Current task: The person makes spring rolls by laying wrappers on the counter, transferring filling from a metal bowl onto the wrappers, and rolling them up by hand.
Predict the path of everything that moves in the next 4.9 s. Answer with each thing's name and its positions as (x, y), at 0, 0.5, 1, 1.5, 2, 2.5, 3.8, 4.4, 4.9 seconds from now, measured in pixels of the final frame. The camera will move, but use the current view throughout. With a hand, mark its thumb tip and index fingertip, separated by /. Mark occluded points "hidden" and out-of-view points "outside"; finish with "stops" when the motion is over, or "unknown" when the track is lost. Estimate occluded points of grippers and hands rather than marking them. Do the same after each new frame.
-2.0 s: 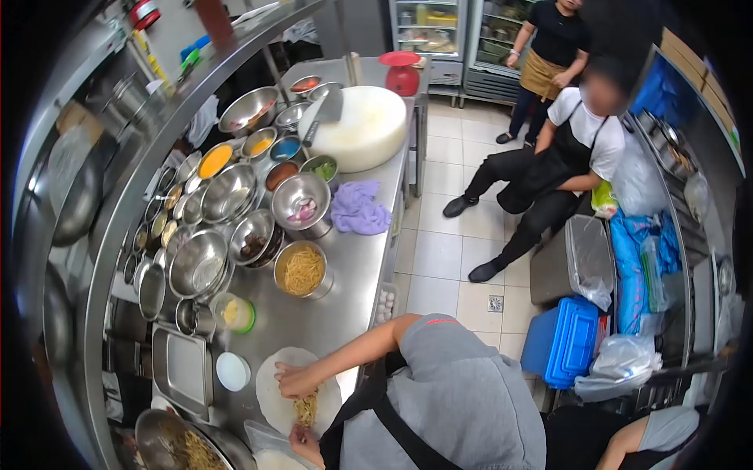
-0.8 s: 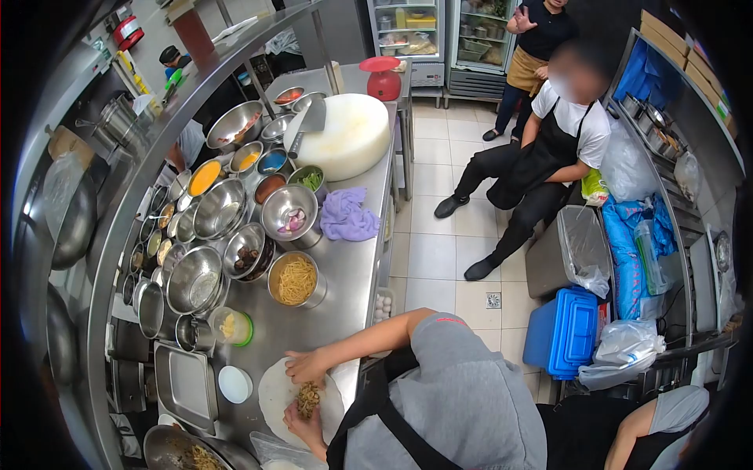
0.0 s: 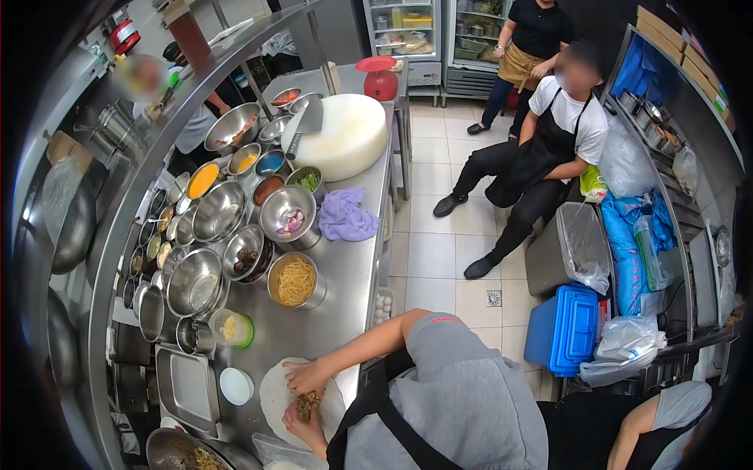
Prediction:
thin round spring roll wrapper: (299, 401) (300, 403) (289, 405) stops
left hand: (315, 410)/(299, 404) (338, 413)/(328, 414) (325, 417)/(310, 419) (312, 429)/(306, 429) (298, 425)/(293, 425) (293, 420)/(289, 423) (309, 415)/(294, 411) stops
right hand: (326, 397)/(305, 394) (309, 399)/(301, 396) (319, 402)/(309, 405) (307, 397)/(305, 396) (294, 395)/(293, 393) (306, 404)/(290, 412) (309, 407)/(297, 405) stops

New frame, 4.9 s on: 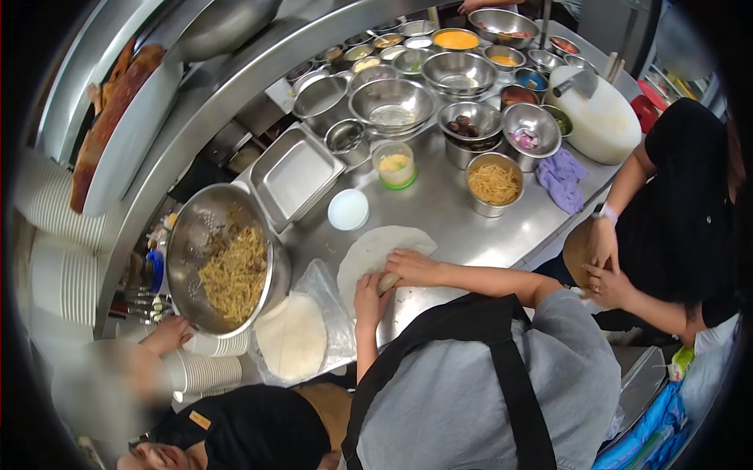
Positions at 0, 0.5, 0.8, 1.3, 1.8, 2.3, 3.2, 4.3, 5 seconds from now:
thin round spring roll wrapper: (382, 263) (381, 264) (382, 268) (381, 269) (376, 266) (378, 266) (371, 269) (374, 271) (367, 270)
left hand: (393, 290)/(384, 275) (392, 291)/(384, 274) (391, 292)/(384, 278) (389, 291)/(382, 278) (380, 278)/(375, 276) (385, 277)/(391, 261) (394, 275)/(397, 259) (366, 301)/(358, 288) (354, 296)/(334, 290)
right hand: (396, 284)/(390, 273) (398, 284)/(392, 274) (402, 281)/(392, 274) (403, 281)/(397, 271) (393, 267)/(392, 262) (399, 253)/(393, 249) (408, 251)/(403, 246) (403, 271)/(394, 266) (402, 270)/(393, 267)

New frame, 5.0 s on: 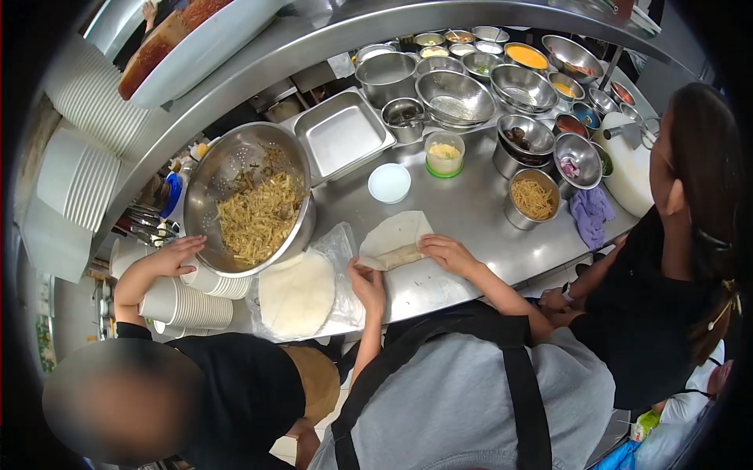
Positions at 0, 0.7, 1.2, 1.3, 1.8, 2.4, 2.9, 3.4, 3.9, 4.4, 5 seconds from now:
left hand: (375, 267)/(358, 256) (396, 269)/(390, 255) (392, 262)/(389, 249) (390, 260)/(389, 247) (384, 246)/(381, 239) (397, 255)/(401, 235) (394, 256)/(402, 236) (392, 256)/(401, 235) (389, 252)/(389, 241) stops
right hand: (429, 254)/(421, 249) (429, 257)/(421, 250) (424, 251)/(418, 243) (422, 248)/(416, 241) (416, 232)/(415, 228) (422, 244)/(417, 232) (400, 201)/(395, 197) (388, 236)/(376, 236) (393, 223)/(385, 222) (392, 227)/(389, 221) (409, 213)/(401, 206)

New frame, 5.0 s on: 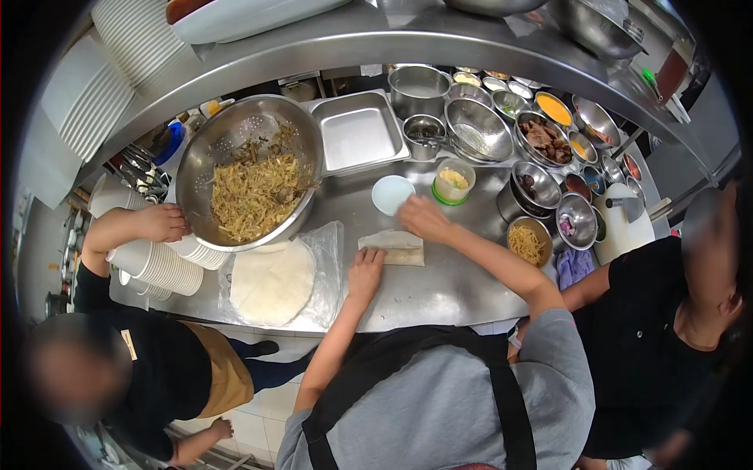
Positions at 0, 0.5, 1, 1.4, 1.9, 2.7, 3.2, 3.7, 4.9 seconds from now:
thin round spring roll wrapper: (392, 250) (395, 252) (392, 252) (394, 252) (396, 251) (400, 236) (406, 232) (364, 173) (374, 143)
left hand: (378, 263)/(383, 252) (379, 263)/(381, 252) (376, 264)/(378, 251) (371, 265)/(373, 252) (372, 260)/(375, 249) (380, 235)/(385, 227) (387, 243)/(395, 228) (361, 161)/(371, 157) (299, 292)/(292, 285)
right hand: (407, 230)/(401, 222) (415, 252)/(408, 243) (416, 250)/(400, 243) (404, 250)/(387, 239) (413, 267)/(413, 248) (414, 231)/(417, 223) (415, 231)/(413, 221) (464, 257)/(463, 250) (364, 273)/(351, 255)

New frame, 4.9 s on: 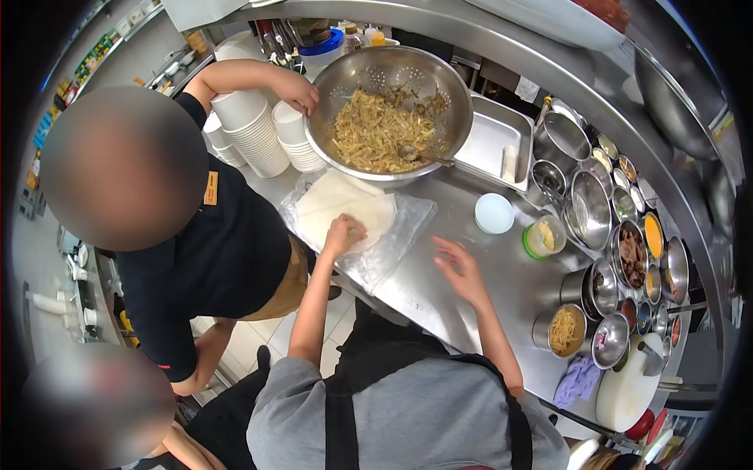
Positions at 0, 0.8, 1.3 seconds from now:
thin round spring roll wrapper: (345, 211) (343, 215) (424, 231)
left hand: (363, 239)/(361, 229) (357, 218)/(355, 214) (369, 197)/(387, 188)
right hand: (438, 261)/(438, 240) (397, 232)/(405, 215) (454, 271)/(456, 247)

